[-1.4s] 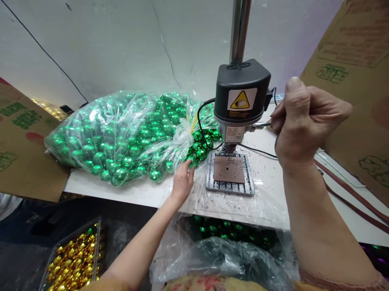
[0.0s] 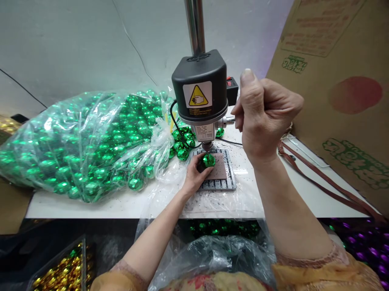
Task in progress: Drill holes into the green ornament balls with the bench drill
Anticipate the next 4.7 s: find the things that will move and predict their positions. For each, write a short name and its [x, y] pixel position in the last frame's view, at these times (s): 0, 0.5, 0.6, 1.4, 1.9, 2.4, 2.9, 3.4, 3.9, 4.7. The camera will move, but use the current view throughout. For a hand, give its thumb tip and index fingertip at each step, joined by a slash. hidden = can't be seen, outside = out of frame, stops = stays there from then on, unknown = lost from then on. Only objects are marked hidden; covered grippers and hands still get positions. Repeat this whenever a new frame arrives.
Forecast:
metal drill feed lever: [235, 119] [234, 123] [234, 124] [233, 127] [234, 130] [233, 121] stops
shiny green ornament ball: [208, 161] [209, 163] [210, 163] [209, 162] [209, 161] [203, 171] hidden hidden hidden hidden
shiny green ornament ball: [183, 154] [183, 154] [183, 154] [183, 154] [183, 154] [183, 154] [183, 154] [181, 153] [204, 160] [210, 163]
left hand: [213, 167]/[206, 153] [215, 169]/[207, 156] [215, 169]/[207, 155] [216, 169]/[208, 155] [216, 168]/[208, 155] [212, 178]/[205, 165] [186, 184]/[189, 176] [184, 150]/[179, 146] [209, 164]/[199, 154] [216, 167]/[208, 156]
right hand: [245, 72]/[235, 117] [244, 89]/[235, 128] [246, 98]/[235, 135] [244, 125]/[238, 153] [233, 139]/[240, 161] [245, 68]/[234, 115] [242, 75]/[234, 121] [243, 77]/[234, 122] [246, 81]/[235, 123] [245, 89]/[235, 130]

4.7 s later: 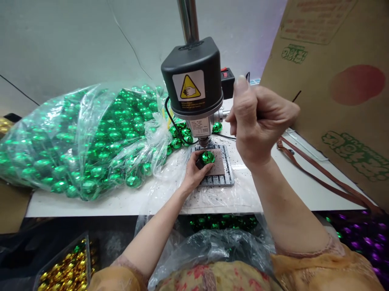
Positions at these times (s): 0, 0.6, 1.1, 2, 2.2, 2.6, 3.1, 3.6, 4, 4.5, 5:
metal drill feed lever: [228, 116] [231, 122] [231, 123] [226, 115] [227, 115] [226, 113] [227, 116] [229, 115] [229, 115] [228, 116] [229, 121]
shiny green ornament ball: [207, 158] [207, 158] [207, 158] [205, 228] hidden hidden hidden hidden hidden hidden hidden
shiny green ornament ball: hidden hidden hidden [179, 142] [179, 142] [184, 139] [178, 161] [198, 155] [204, 158] stops
left hand: [213, 163]/[205, 152] [214, 163]/[206, 152] [214, 163]/[206, 152] [215, 238]/[211, 217] [186, 184]/[188, 176] [188, 145]/[189, 135] [184, 158]/[178, 150] [203, 157]/[196, 149] [208, 163]/[204, 149] [213, 163]/[204, 152] [213, 163]/[205, 152]
right hand: [239, 78]/[230, 124] [238, 110]/[234, 143] [234, 125]/[238, 151] [234, 57]/[229, 109] [237, 58]/[229, 109] [237, 57]/[228, 111] [238, 63]/[229, 115] [241, 67]/[229, 116] [241, 70]/[230, 117] [240, 69]/[228, 119] [240, 101]/[231, 136]

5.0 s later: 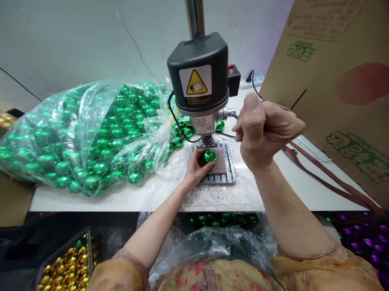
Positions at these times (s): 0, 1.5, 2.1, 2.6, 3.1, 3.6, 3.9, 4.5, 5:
metal drill feed lever: [236, 117] [235, 109] [232, 111] [235, 112] [238, 111] [238, 109] [238, 110] [237, 114] [238, 118]
shiny green ornament ball: [210, 156] [200, 176] hidden hidden hidden hidden hidden hidden hidden
shiny green ornament ball: hidden hidden [175, 143] [177, 136] [192, 158] [202, 155] [205, 156] [210, 156] [209, 156]
left hand: [215, 161]/[207, 150] [211, 180]/[206, 168] [180, 160]/[189, 152] [179, 146]/[184, 139] [192, 157]/[184, 152] [205, 155]/[199, 147] [209, 159]/[205, 147] [215, 161]/[208, 148] [215, 160]/[208, 148]
right hand: [249, 97]/[237, 133] [250, 30]/[232, 96] [250, 44]/[232, 98] [248, 46]/[234, 103] [254, 40]/[235, 104] [248, 50]/[235, 103] [252, 48]/[235, 103] [250, 79]/[237, 124] [249, 99]/[237, 138]

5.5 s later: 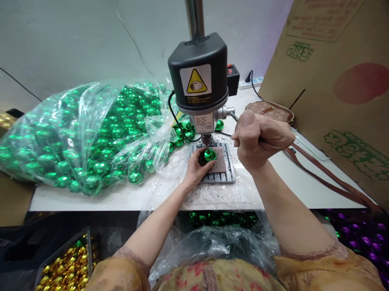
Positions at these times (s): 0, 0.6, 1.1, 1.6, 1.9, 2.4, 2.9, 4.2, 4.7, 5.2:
metal drill feed lever: [236, 119] [235, 119] [234, 111] [234, 110] [234, 109] [236, 109] [237, 107] [235, 118] [236, 120] [235, 114]
shiny green ornament ball: [209, 155] [209, 155] [206, 219] hidden hidden hidden hidden hidden hidden hidden
shiny green ornament ball: hidden hidden hidden [179, 136] [178, 138] [189, 153] [204, 153] [209, 156] stops
left hand: [215, 160]/[208, 148] [215, 160]/[208, 148] [215, 228]/[210, 207] [181, 146]/[185, 138] [180, 146]/[184, 138] [188, 150]/[188, 142] [208, 157]/[205, 146] [213, 160]/[207, 147] stops
right hand: [245, 115]/[242, 145] [240, 116]/[236, 145] [245, 43]/[233, 100] [246, 45]/[235, 103] [247, 43]/[234, 102] [257, 38]/[236, 102] [250, 46]/[236, 101] [247, 106]/[238, 139] [242, 122]/[241, 149] unknown

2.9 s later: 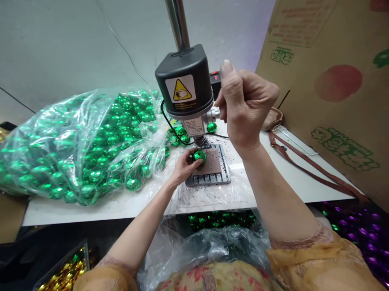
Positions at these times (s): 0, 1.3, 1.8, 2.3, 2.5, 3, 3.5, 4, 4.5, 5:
metal drill feed lever: [219, 112] [220, 121] [221, 123] [219, 118] [218, 115] [215, 115] [213, 114] [216, 115] stops
shiny green ornament ball: [199, 156] [204, 158] [204, 158] [204, 158] [198, 174] hidden hidden hidden hidden hidden
shiny green ornament ball: hidden hidden hidden hidden hidden [173, 141] [177, 140] [190, 153] [200, 154] [202, 157]
left hand: [203, 159]/[200, 149] [208, 162]/[202, 150] [208, 162]/[202, 150] [208, 162]/[202, 151] [205, 177]/[198, 169] [174, 156]/[178, 151] [188, 137]/[184, 132] [191, 153]/[187, 145] [202, 156]/[198, 147] [207, 162]/[200, 151]
right hand: [222, 60]/[218, 107] [228, 111]/[225, 141] [226, 125]/[229, 149] unknown

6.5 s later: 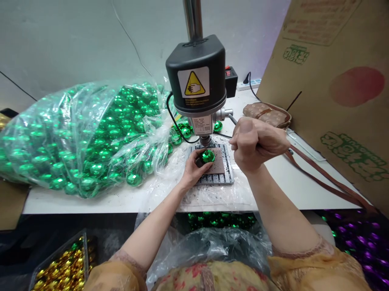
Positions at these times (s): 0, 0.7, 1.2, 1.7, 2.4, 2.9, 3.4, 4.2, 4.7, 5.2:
metal drill feed lever: [234, 120] [233, 113] [231, 114] [230, 112] [232, 115] [233, 113] [231, 113] [235, 119] [234, 125] [232, 115]
shiny green ornament ball: hidden hidden hidden [175, 133] [197, 153] [206, 153] [208, 155] [208, 156] [208, 156] [203, 181]
left hand: [213, 162]/[206, 149] [210, 162]/[203, 152] [192, 202]/[198, 196] [180, 142]/[182, 135] [200, 155]/[193, 149] [210, 160]/[203, 148] [213, 162]/[205, 150] [213, 162]/[205, 151] [213, 162]/[205, 152] [209, 184]/[203, 174]
right hand: [242, 121]/[240, 148] [245, 59]/[234, 111] [243, 57]/[235, 112] [245, 58]/[234, 112] [248, 65]/[236, 115] [247, 71]/[234, 117] [246, 74]/[235, 119] [244, 117]/[240, 147] [236, 135]/[240, 156] [242, 49]/[234, 105]

